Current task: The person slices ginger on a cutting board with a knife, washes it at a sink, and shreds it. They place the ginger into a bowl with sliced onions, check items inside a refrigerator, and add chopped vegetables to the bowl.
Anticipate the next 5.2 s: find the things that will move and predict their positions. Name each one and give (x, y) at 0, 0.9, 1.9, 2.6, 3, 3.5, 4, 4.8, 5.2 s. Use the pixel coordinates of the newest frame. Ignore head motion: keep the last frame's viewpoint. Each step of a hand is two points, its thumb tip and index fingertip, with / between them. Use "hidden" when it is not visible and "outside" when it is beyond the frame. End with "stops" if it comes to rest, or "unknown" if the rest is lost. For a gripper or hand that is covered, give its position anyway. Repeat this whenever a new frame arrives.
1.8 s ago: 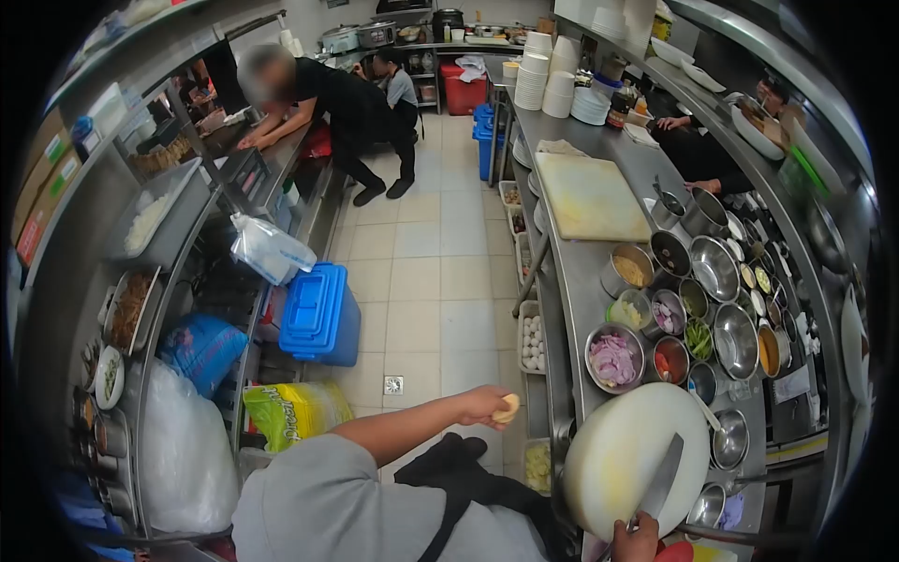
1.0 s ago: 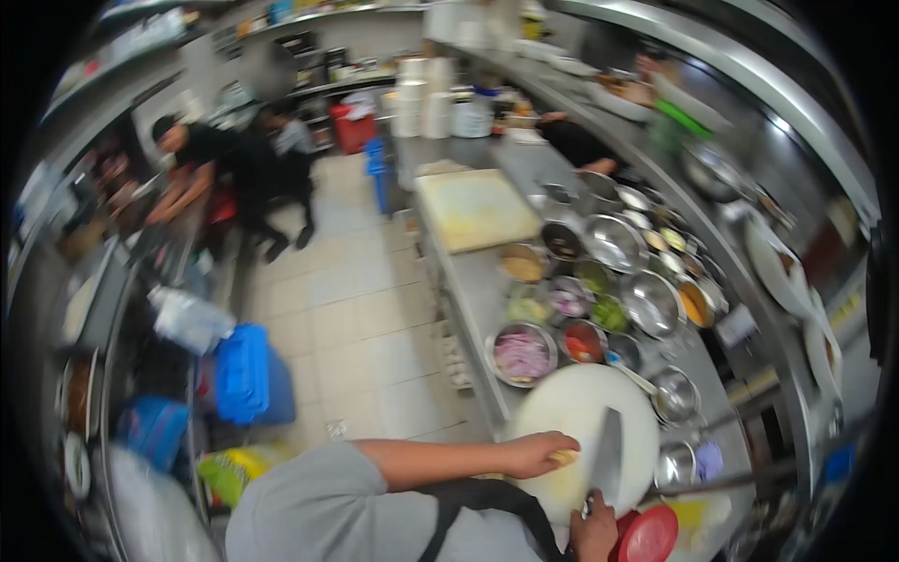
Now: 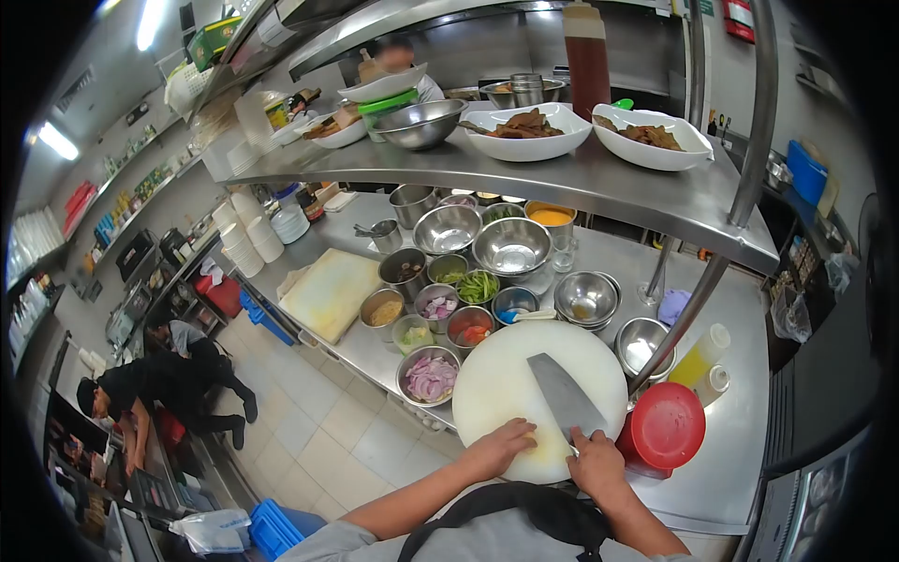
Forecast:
large steel kitchen knife: (567, 400) (571, 400) (566, 410) (550, 435) (552, 433) (543, 431) (544, 433) (538, 433) (547, 434)
left hand: (514, 452)/(533, 443) (535, 448)/(542, 424) (524, 452)/(520, 414) (521, 440)/(525, 433) stops
right hand: (571, 460)/(578, 429) (573, 460)/(580, 429) (600, 434)/(609, 439) (591, 463)/(600, 464) (607, 467)/(608, 463) (591, 465)/(592, 461) (595, 471)/(595, 468) (583, 471)/(584, 468) (600, 469)/(602, 466)

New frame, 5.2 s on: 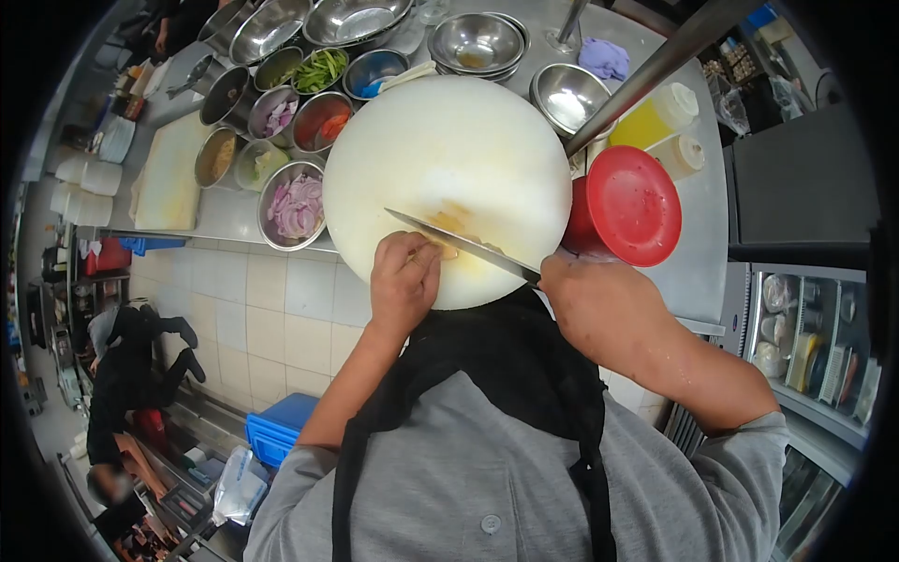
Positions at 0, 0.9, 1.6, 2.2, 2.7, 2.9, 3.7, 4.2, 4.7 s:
peeled yellow ginger: (449, 242) (443, 236) (444, 235) (448, 240) (448, 239) (451, 240) (459, 233) stops
large steel kitchen knife: (472, 247) (473, 225) (486, 238) (476, 244) (473, 235) (479, 247) (488, 243) (478, 251) (503, 236)
left hand: (433, 256)/(437, 246) (436, 260)/(438, 250) (423, 254)/(421, 245) (431, 232)/(432, 226) (426, 235)/(424, 234) (426, 235)/(427, 232) (453, 257)/(452, 248) stops
right hand: (570, 293)/(571, 286) (565, 272)/(567, 265) (577, 282)/(579, 281) (547, 286)/(553, 283) (557, 281)/(558, 277) (564, 291)/(563, 285) (574, 284)/(574, 280) (562, 297)/(559, 287) (582, 282)/(598, 281)

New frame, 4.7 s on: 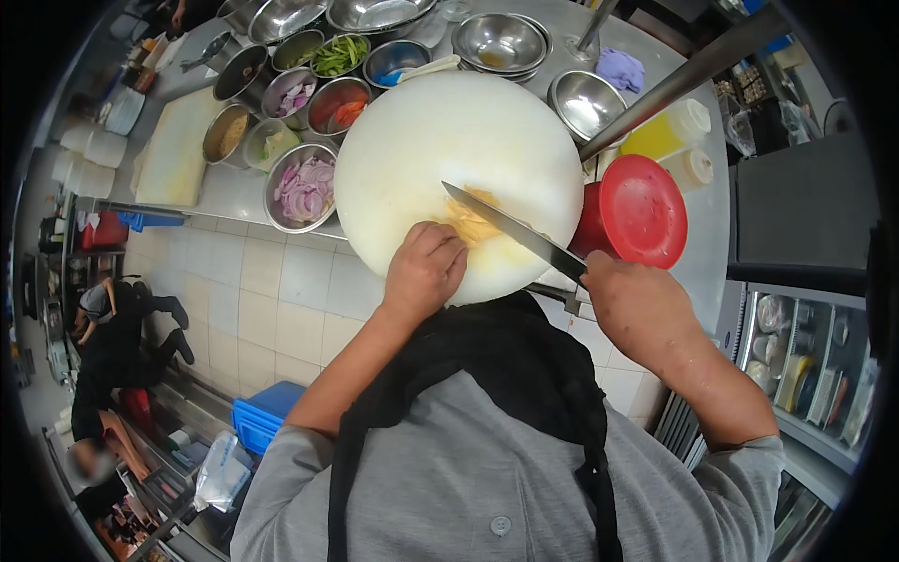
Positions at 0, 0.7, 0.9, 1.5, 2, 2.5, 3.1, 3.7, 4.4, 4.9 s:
large steel kitchen knife: (518, 232) (512, 237) (519, 234) (510, 238) (518, 241) (510, 243) (494, 244) (501, 242) (507, 242) (505, 253)
left hand: (462, 251)/(462, 243) (477, 242)/(478, 235) (477, 242)/(479, 235) (477, 242)/(479, 235) (450, 250)/(455, 239) (461, 250)/(462, 241) (461, 247)/(461, 240) (458, 250)/(460, 244) stops
right hand: (594, 283)/(609, 283) (595, 284)/(595, 277) (612, 285)/(609, 276) (591, 284)/(590, 277) (592, 283)/(607, 284) (606, 292)/(604, 286) (575, 288)/(574, 282) (588, 286)/(587, 280) (594, 289)/(594, 284) (595, 298)/(594, 293)

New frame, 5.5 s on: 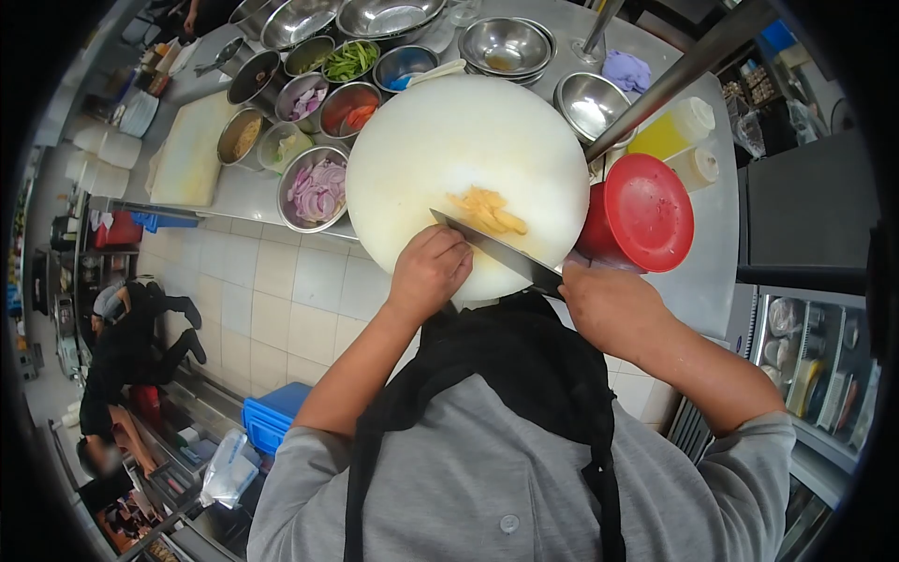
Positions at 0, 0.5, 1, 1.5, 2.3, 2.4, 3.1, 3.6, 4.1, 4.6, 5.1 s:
peeled yellow ginger: (485, 215) (482, 215) (484, 217) (485, 216) (485, 211) (495, 218) (481, 224) (505, 226) (465, 207) (432, 204) (337, 167)
large steel kitchen knife: (503, 253) (509, 247) (504, 252) (504, 258) (546, 251) (555, 251) (568, 256) (564, 270) (483, 287) (452, 278) (367, 237)
left hand: (465, 253)/(468, 248) (450, 251)/(450, 245) (452, 255)/(452, 248) (456, 255)/(456, 251) (443, 225)/(419, 173) (495, 252)/(475, 173) (480, 256)/(451, 184) (519, 249)/(495, 182) (505, 240)/(485, 197) (465, 229)/(447, 196) (364, 171)/(350, 152)
right hand: (581, 294)/(585, 291) (587, 283)/(593, 284) (579, 283)/(586, 282) (590, 302)/(597, 299) (615, 306)/(592, 279) (617, 306)/(590, 273) (624, 314)/(618, 300) (586, 316)/(587, 333) (504, 303)/(512, 321) (483, 302)/(495, 318) (387, 248)/(400, 264)

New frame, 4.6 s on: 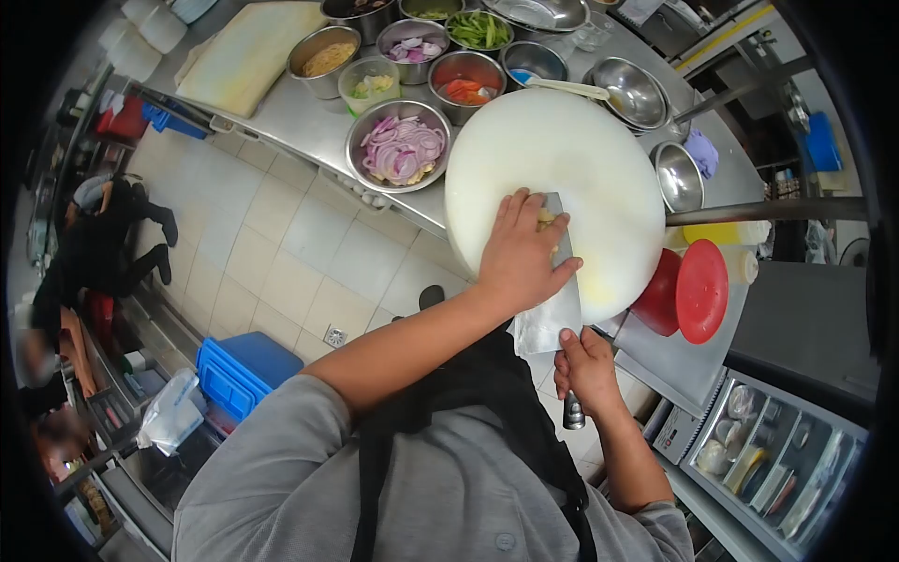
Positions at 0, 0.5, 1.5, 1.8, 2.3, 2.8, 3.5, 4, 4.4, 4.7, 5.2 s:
peeled yellow ginger: (545, 219) (484, 142) (402, 169) (399, 140) (402, 140) (402, 142) (402, 145) (398, 151) (398, 151) (366, 196) (610, 369)
large steel kitchen knife: (548, 301) (496, 230) (450, 125) (459, 83) (619, 190) (604, 185) (615, 188) (614, 186) (614, 200) stops
steel bowl of sliced red onions: (400, 146) (400, 146) (400, 146) (400, 146) (400, 146) (400, 146) (400, 146) (400, 146) (399, 152) (362, 190) (612, 364)
left hand: (571, 257)/(564, 218) (507, 159)/(500, 132) (406, 115)/(429, 88) (382, 155)/(391, 136) (394, 160)/(397, 144) (412, 155)/(411, 143) (412, 140)/(418, 121) (348, 164)/(335, 171) (360, 174)/(362, 187) (330, 218)/(335, 222) (557, 389)/(559, 372)
right hand: (561, 330)/(564, 348) (505, 251)/(512, 273) (463, 162)/(476, 182) (471, 117)/(469, 130) (616, 263)/(623, 233) (601, 271)/(614, 233) (618, 274)/(626, 234) (596, 278)/(614, 234) (598, 308)/(634, 258) (602, 350)/(635, 309) (631, 471)/(647, 450)

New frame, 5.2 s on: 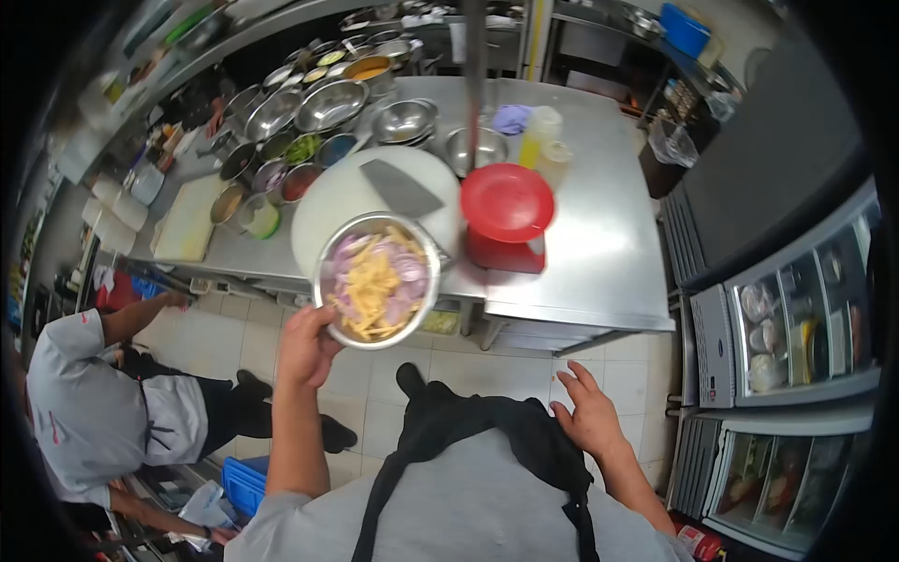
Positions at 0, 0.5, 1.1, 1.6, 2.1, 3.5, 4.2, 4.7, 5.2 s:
peeled yellow ginger: (372, 282) (608, 268) (617, 232) stops
steel bowl of sliced red onions: (375, 280) (609, 268) (617, 234) stops
glass refrigerator door: (773, 485) (773, 485) (773, 485) (773, 485) (773, 485) hidden hidden hidden (853, 356)
left hand: (327, 307)/(336, 301) (587, 274)/(587, 278) (673, 275)/(668, 283) (700, 246)/(694, 251) (721, 375)/(715, 365) (726, 473)/(725, 452) (763, 534)/(785, 518) (788, 470)/(798, 452) (803, 422)/(803, 396)
right hand: (557, 405)/(563, 375) (645, 474)/(661, 454) (718, 364)/(719, 346) (744, 417)/(748, 416) (822, 435)/(825, 431) unknown

